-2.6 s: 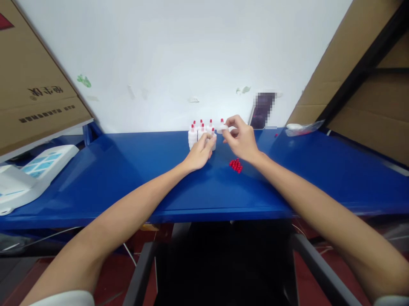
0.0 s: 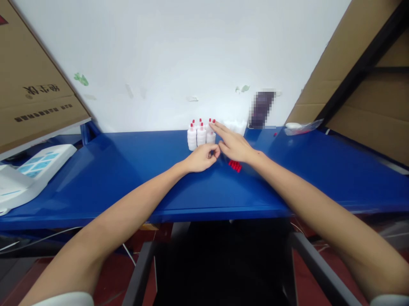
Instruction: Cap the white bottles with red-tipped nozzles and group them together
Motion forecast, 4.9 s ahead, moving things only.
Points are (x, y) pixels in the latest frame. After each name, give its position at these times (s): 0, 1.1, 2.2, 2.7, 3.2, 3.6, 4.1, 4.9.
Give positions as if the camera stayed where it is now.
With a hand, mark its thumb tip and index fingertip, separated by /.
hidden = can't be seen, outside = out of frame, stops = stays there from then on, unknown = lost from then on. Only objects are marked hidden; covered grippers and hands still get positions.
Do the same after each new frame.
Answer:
stack of white nozzle caps: hidden hidden hidden (237, 132) (237, 132) (235, 137) (229, 138) (230, 139)
left hand: (213, 159)/(216, 159) (210, 162)/(215, 160) (209, 162)/(215, 162) (219, 157)/(218, 156) (228, 158)/(218, 164) (225, 158)/(218, 162) (225, 157)/(222, 159) (222, 161)/(215, 168)
right hand: (222, 142)/(209, 124) (220, 141)/(207, 126) (224, 135)/(213, 124) (251, 123)/(246, 119) (242, 129)/(237, 127) (237, 128)/(239, 130) (228, 132)/(226, 130) (227, 133)/(231, 139)

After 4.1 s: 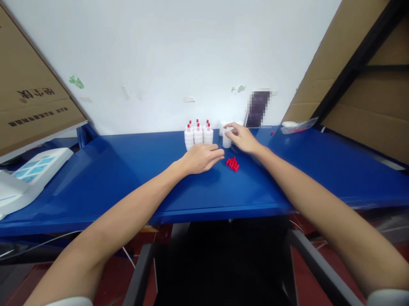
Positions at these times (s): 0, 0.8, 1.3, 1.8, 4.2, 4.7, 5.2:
left hand: (222, 157)/(219, 159) (220, 161)/(212, 168) (216, 164)/(212, 168) (222, 166)/(226, 159) unknown
right hand: (225, 133)/(223, 131) (224, 134)/(228, 139) (223, 135)/(231, 139) (223, 135)/(229, 139) stops

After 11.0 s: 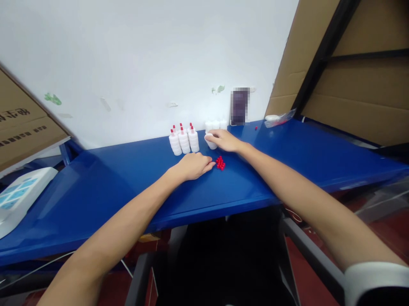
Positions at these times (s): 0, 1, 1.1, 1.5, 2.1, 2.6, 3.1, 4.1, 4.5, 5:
stack of white nozzle caps: (211, 141) (200, 141) (200, 140) (200, 142) (203, 149) (202, 152) (198, 157) (200, 152) (199, 151) (203, 147)
small bunch of red tips: (211, 162) (191, 145) (190, 145) (192, 145) hidden hidden hidden hidden hidden hidden
left hand: (214, 163)/(205, 169) (194, 131)/(189, 148) (193, 131)/(188, 148) (194, 132)/(190, 150) (196, 148)/(196, 155) (198, 154)/(198, 161) (192, 157)/(192, 165) (190, 155)/(177, 164) (193, 158)/(182, 165) (196, 159)/(184, 167)
right hand: (205, 137)/(212, 142) (197, 145)/(191, 140) (197, 143)/(192, 140) (198, 144)/(195, 143) (192, 142)/(203, 152) (193, 150)/(203, 156) (187, 153)/(197, 161) (187, 143)/(201, 154) (188, 139)/(200, 159) (194, 132)/(197, 145)

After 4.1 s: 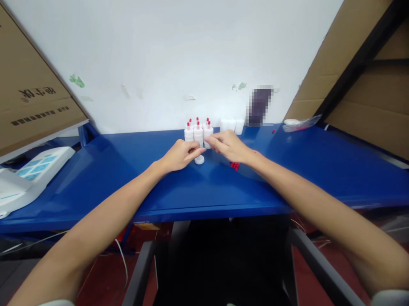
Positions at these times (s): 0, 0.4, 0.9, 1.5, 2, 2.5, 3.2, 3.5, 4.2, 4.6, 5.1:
stack of white nozzle caps: (216, 148) (215, 147) (219, 144) (213, 148) (218, 140) (217, 134) (210, 149) (209, 151) hidden hidden hidden
small bunch of red tips: hidden hidden hidden (205, 150) (219, 171) (212, 163) (202, 150) (202, 152) (196, 147) (193, 145) hidden
left hand: (204, 150)/(190, 158) (208, 153)/(195, 160) (211, 155)/(197, 162) (211, 153)/(201, 159) (225, 173)/(214, 171) (223, 164)/(214, 166) (209, 153)/(198, 155) (208, 153)/(199, 155) (203, 151)/(198, 158) (201, 146)/(185, 155) (206, 150)/(192, 157)
right hand: (204, 138)/(216, 151) (207, 133)/(214, 155) (213, 127)/(213, 141) (205, 135)/(210, 155) (222, 111)/(212, 133) (216, 118)/(212, 123) (203, 154)/(206, 153) (201, 160)/(206, 156) (199, 148)/(204, 156) (211, 134)/(216, 144) (203, 139)/(207, 145)

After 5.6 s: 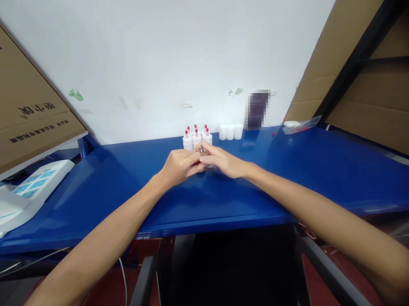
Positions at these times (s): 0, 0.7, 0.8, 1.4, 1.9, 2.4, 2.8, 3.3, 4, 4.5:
stack of white nozzle caps: hidden hidden hidden (210, 152) (212, 150) (212, 156) (212, 162) (212, 170) (210, 171) (211, 150)
white nozzle cap with red tip: hidden hidden hidden (207, 150) (209, 149) (205, 147) (204, 184) (205, 193) (201, 186) (199, 154)
left hand: (206, 163)/(198, 166) (212, 170)/(198, 169) (212, 169)/(198, 169) (203, 162)/(188, 163) (194, 154)/(181, 158) (192, 153)/(192, 156) (191, 154)/(195, 156) (195, 159)/(194, 161) (191, 161)/(194, 162) (192, 156)/(197, 154)
right hand: (198, 159)/(201, 159) (199, 168)/(198, 163) (199, 167)/(198, 163) (207, 153)/(203, 152) (207, 154)/(206, 148) (201, 147)/(208, 154) (201, 154)/(205, 155) (200, 189)/(210, 184) (200, 185)/(201, 183) (201, 153)/(198, 152)

